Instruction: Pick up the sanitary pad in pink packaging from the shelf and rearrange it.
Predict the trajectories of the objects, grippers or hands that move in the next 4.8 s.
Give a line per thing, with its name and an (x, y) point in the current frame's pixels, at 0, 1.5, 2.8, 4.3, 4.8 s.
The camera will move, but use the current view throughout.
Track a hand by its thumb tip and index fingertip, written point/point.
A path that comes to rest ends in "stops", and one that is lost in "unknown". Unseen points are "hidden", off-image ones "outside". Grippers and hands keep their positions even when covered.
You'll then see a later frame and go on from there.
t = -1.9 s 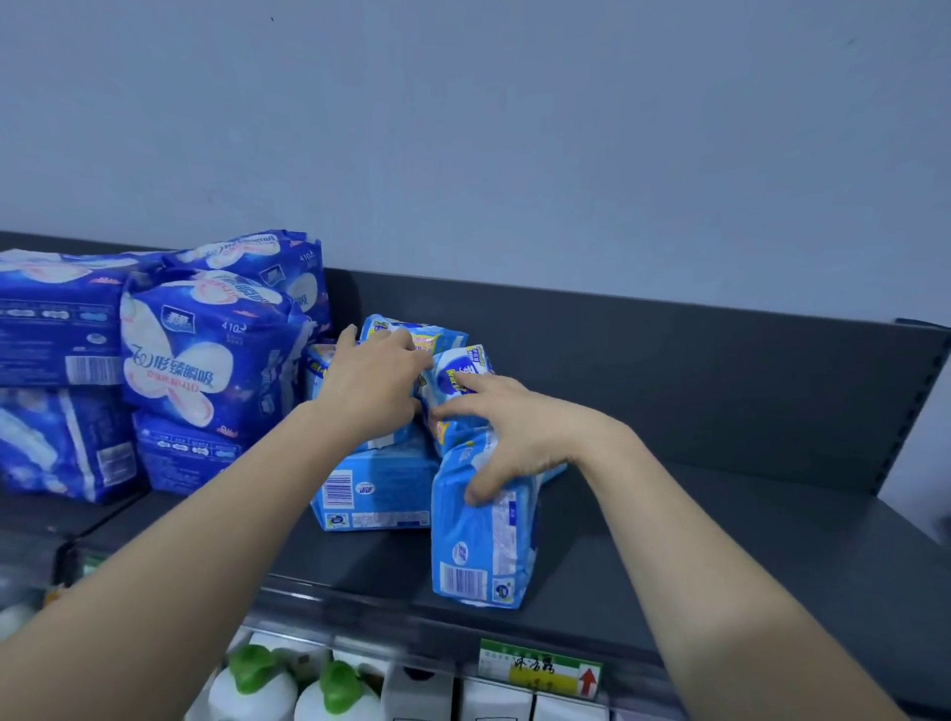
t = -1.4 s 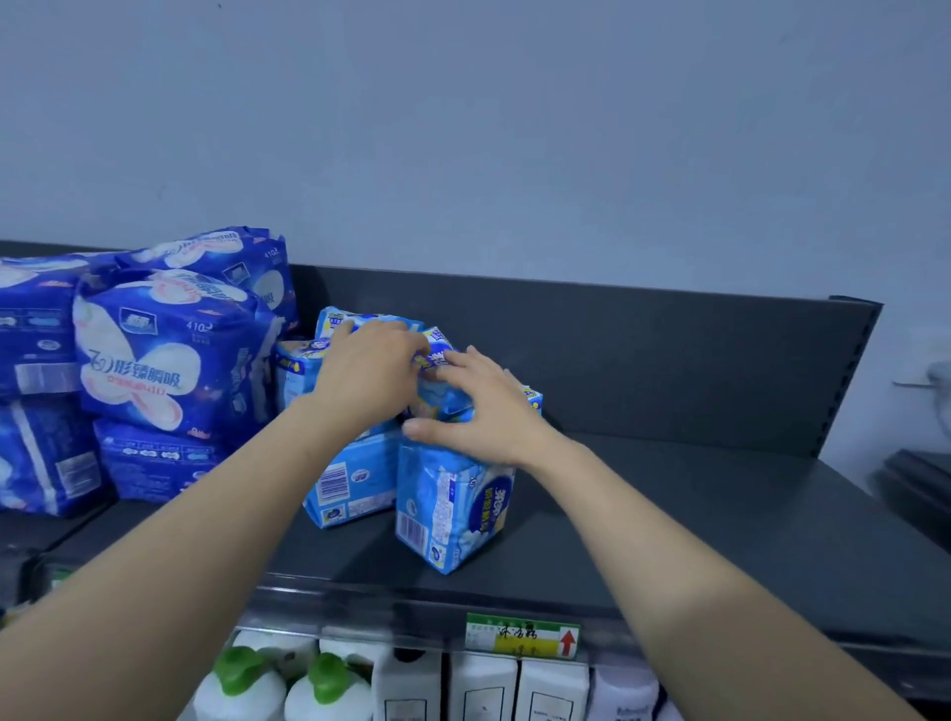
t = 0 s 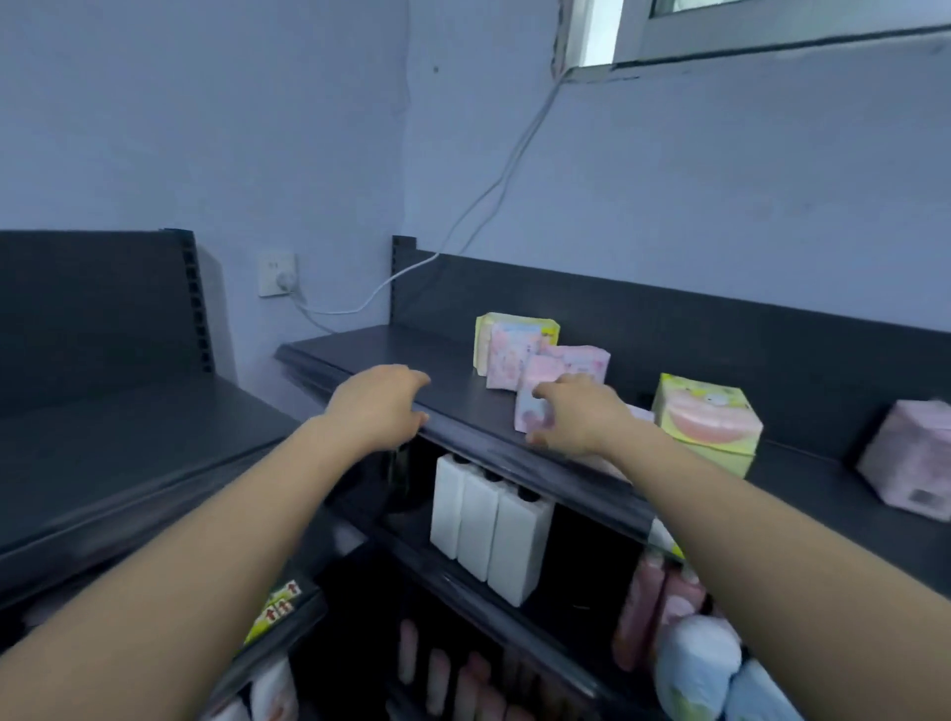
pair of pink sanitary pad packs: (523, 372) (505, 365) (500, 358) outside outside
pair of pink sanitary pad packs: (576, 372) (575, 363) (563, 367) outside outside
left hand: (428, 408)/(429, 369) (518, 378)/(521, 350) (498, 340)/(491, 353) outside outside
right hand: (526, 433)/(537, 401) (575, 344)/(577, 349) (584, 336)/(597, 355) outside outside

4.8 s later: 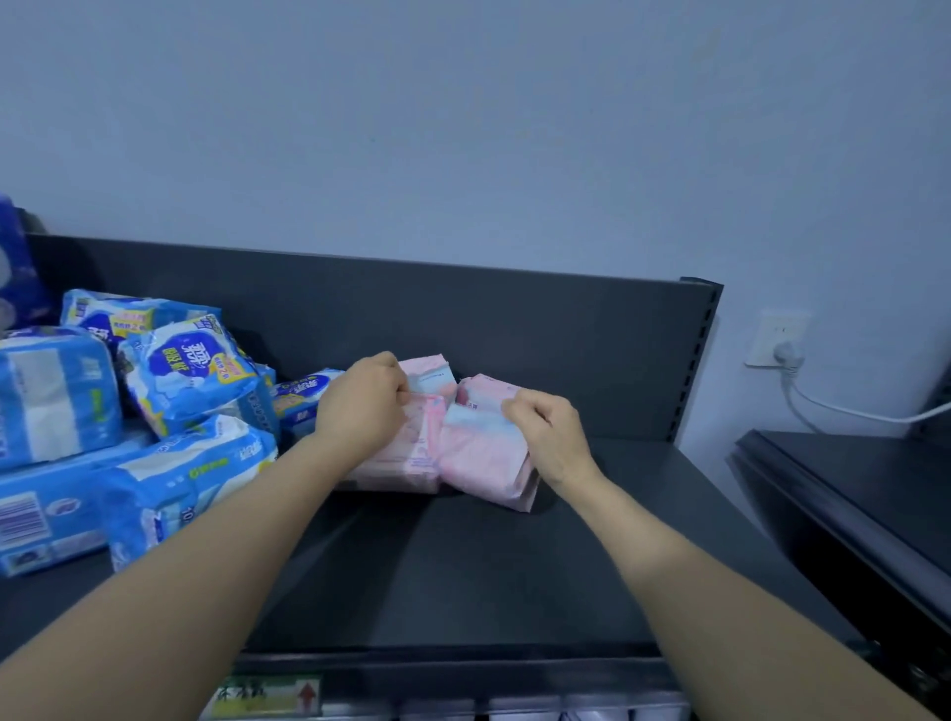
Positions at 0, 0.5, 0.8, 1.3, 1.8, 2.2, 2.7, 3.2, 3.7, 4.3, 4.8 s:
pair of pink sanitary pad packs: (404, 431) (408, 431) (411, 432) (422, 442) (449, 490) hidden hidden hidden hidden hidden hidden
pair of pink sanitary pad packs: (487, 443) (491, 479) (507, 485) (558, 504) (685, 630) (685, 630) hidden hidden hidden hidden hidden
left hand: (395, 387)/(400, 396) (437, 432)/(397, 442) (414, 425)/(396, 447) (428, 480)/(432, 497) (725, 568)/(691, 547) outside unknown
right hand: (503, 403)/(521, 430) (476, 446)/(513, 466) (469, 444)/(490, 454) (526, 543)/(537, 465) outside/(905, 635) unknown

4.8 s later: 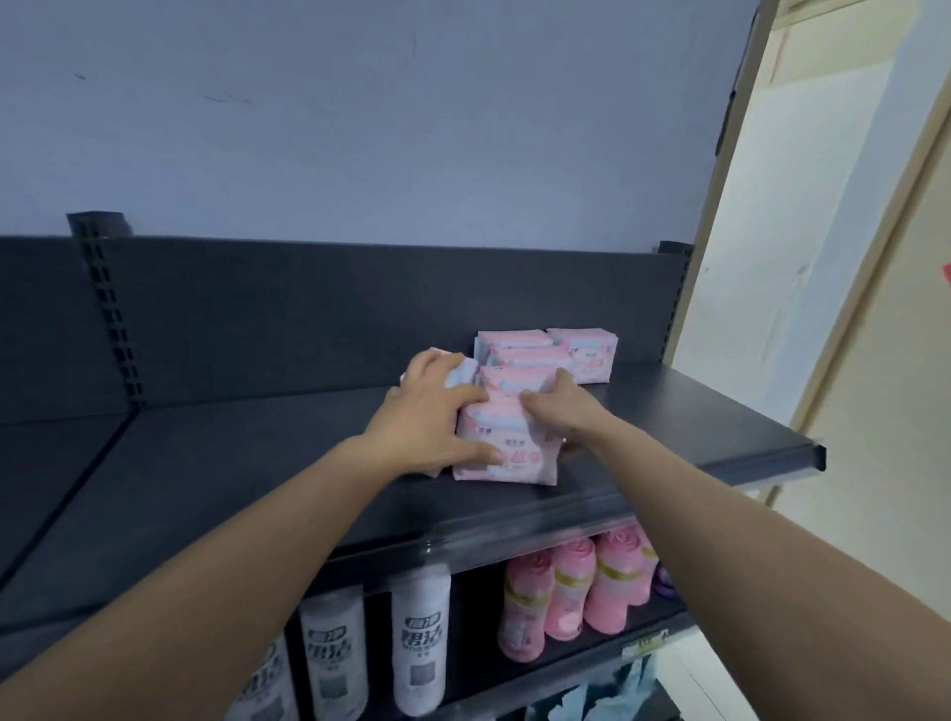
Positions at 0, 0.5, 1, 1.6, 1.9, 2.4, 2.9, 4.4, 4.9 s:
pink sanitary pad pack: (443, 398) (383, 374) (387, 360) (422, 354) (420, 354) (417, 353) (410, 352) (430, 334) (421, 341)
pink sanitary pad pack: (507, 442) (447, 410) (455, 411) (481, 413) (468, 413) (458, 412) (472, 407) (434, 419) (405, 428)
pink sanitary pad pack: (514, 382) (521, 400) (525, 397) (565, 418) (565, 420) (568, 421) (568, 422) (529, 408) (482, 423)
pink sanitary pad pack: (510, 342) (510, 342) (510, 342) (510, 342) (510, 342) (510, 342) (509, 339) hidden (562, 351)
left hand: (501, 455)/(490, 395) (411, 387)/(400, 386) (436, 357)/(429, 373) (511, 389)/(472, 363) (504, 405)/(470, 358) (488, 401)/(461, 352) (493, 381)/(476, 360) (455, 376)/(459, 375) (445, 378)/(427, 388)
right hand: (526, 393)/(553, 386) (535, 392)/(539, 356) (552, 364)/(550, 362) (550, 352)/(538, 347) (548, 357)/(548, 336) (529, 372)/(544, 347) (535, 365)/(548, 348) (520, 366)/(534, 346) (476, 375)/(493, 356)

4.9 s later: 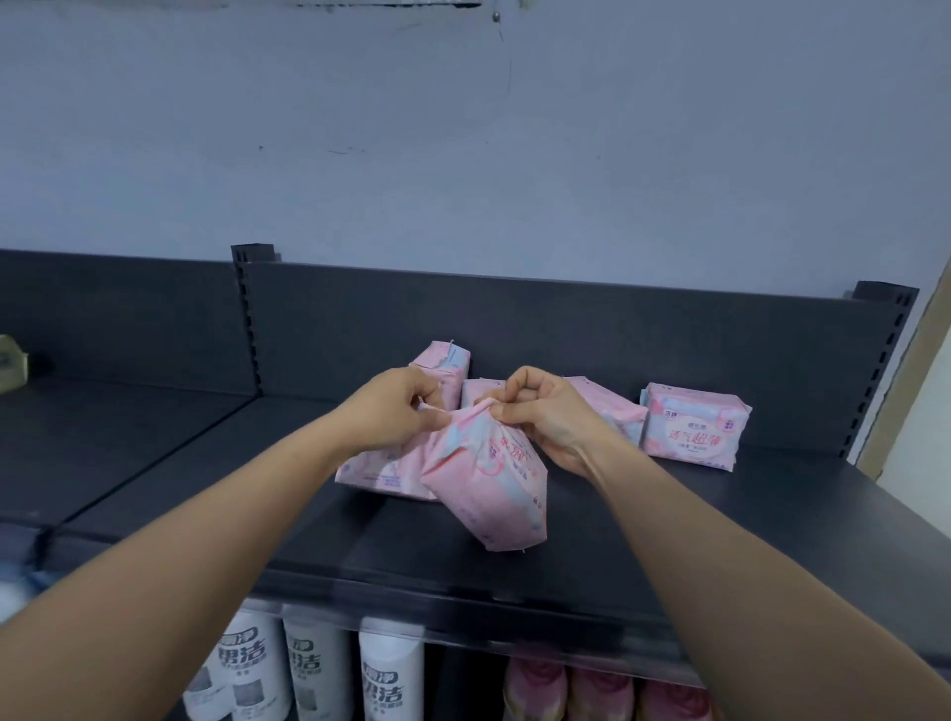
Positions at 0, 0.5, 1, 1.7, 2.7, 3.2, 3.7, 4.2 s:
pink sanitary pad pack: (440, 375) (440, 375) (440, 375) (449, 376) (382, 322) (114, 275) outside hidden
pink sanitary pad pack: (386, 461) (388, 457) (353, 445) (375, 435) (359, 403) (161, 373) outside hidden
pink sanitary pad pack: (487, 476) (487, 491) (461, 476) (449, 480) (449, 480) (449, 480) hidden hidden
pink sanitary pad pack: (606, 412) (606, 412) (585, 427) (594, 420) (554, 393) (297, 323) outside hidden
pink sanitary pad pack: (694, 427) (694, 427) (694, 427) (708, 417) (635, 422) (635, 422) hidden hidden
left hand: (449, 417)/(426, 423) (451, 426)/(446, 449) (400, 418)/(403, 432) (417, 379)/(438, 384) (351, 324)/(362, 325) (54, 272)/(65, 278) outside unknown
right hand: (489, 420)/(502, 402) (480, 430)/(483, 411) (552, 402)/(549, 401) (644, 409)/(638, 413) (601, 365)/(598, 371) (358, 282)/(351, 285) outside outside

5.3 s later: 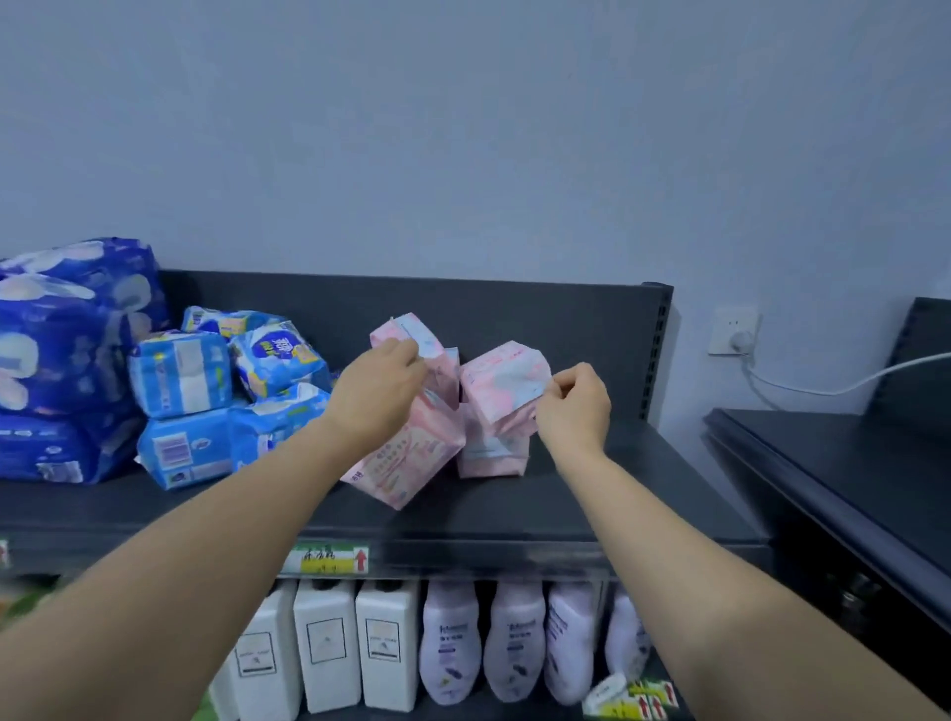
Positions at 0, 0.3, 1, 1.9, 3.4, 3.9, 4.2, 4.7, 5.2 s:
pink sanitary pad pack: (416, 352) (441, 355) (427, 346) hidden hidden hidden hidden hidden (407, 287)
pink sanitary pad pack: (505, 385) (497, 390) (483, 387) stops
left hand: (378, 404)/(396, 398) (429, 372)/(436, 344) (445, 358)/(439, 342) outside unknown
right hand: (561, 396)/(553, 390) (535, 408)/(530, 409) (543, 451)/(556, 438) unknown

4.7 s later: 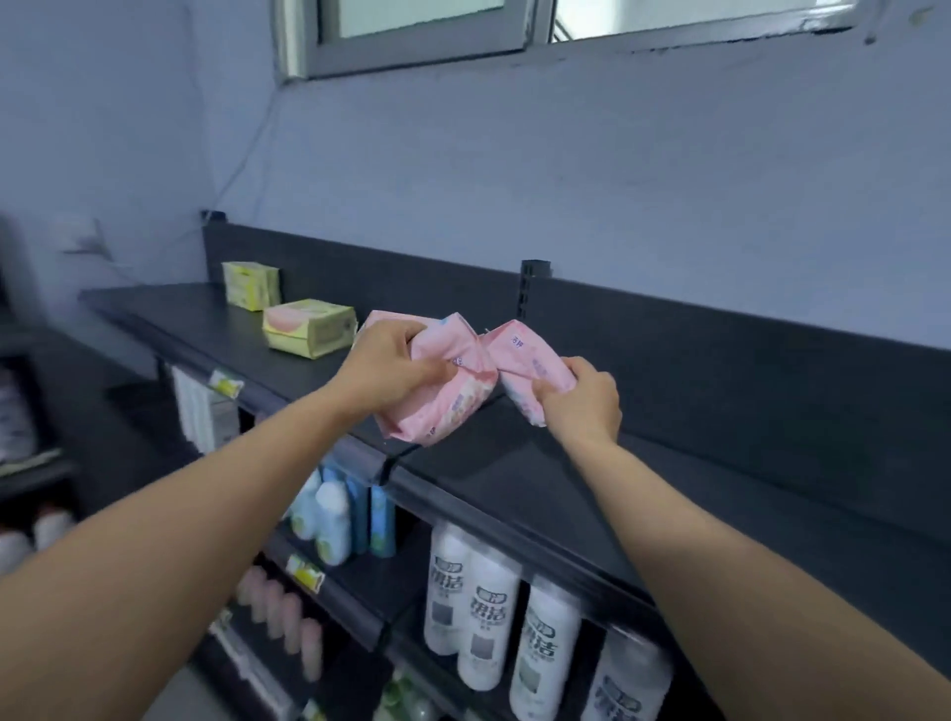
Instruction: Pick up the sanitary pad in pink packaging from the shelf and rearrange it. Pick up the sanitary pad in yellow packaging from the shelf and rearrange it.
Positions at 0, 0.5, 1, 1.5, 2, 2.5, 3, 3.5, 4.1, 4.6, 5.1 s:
pink sanitary pad pack: (441, 384) (45, 338) outside outside outside outside outside outside hidden hidden hidden
pink sanitary pad pack: (389, 330) outside outside outside outside outside outside outside hidden hidden hidden
pink sanitary pad pack: (529, 369) (157, 314) outside outside outside outside outside outside hidden hidden hidden
left hand: (459, 371)/(441, 367) (69, 327)/(51, 322) outside outside outside outside outside outside (142, 278)/(144, 268) (232, 286)/(249, 261) (246, 295)/(254, 269)
right hand: (553, 382)/(556, 366) (193, 326)/(213, 310) outside/(9, 286) outside outside outside outside outside/(1, 256) (202, 278)/(221, 272) (278, 290)/(296, 281) (286, 295)/(306, 285)

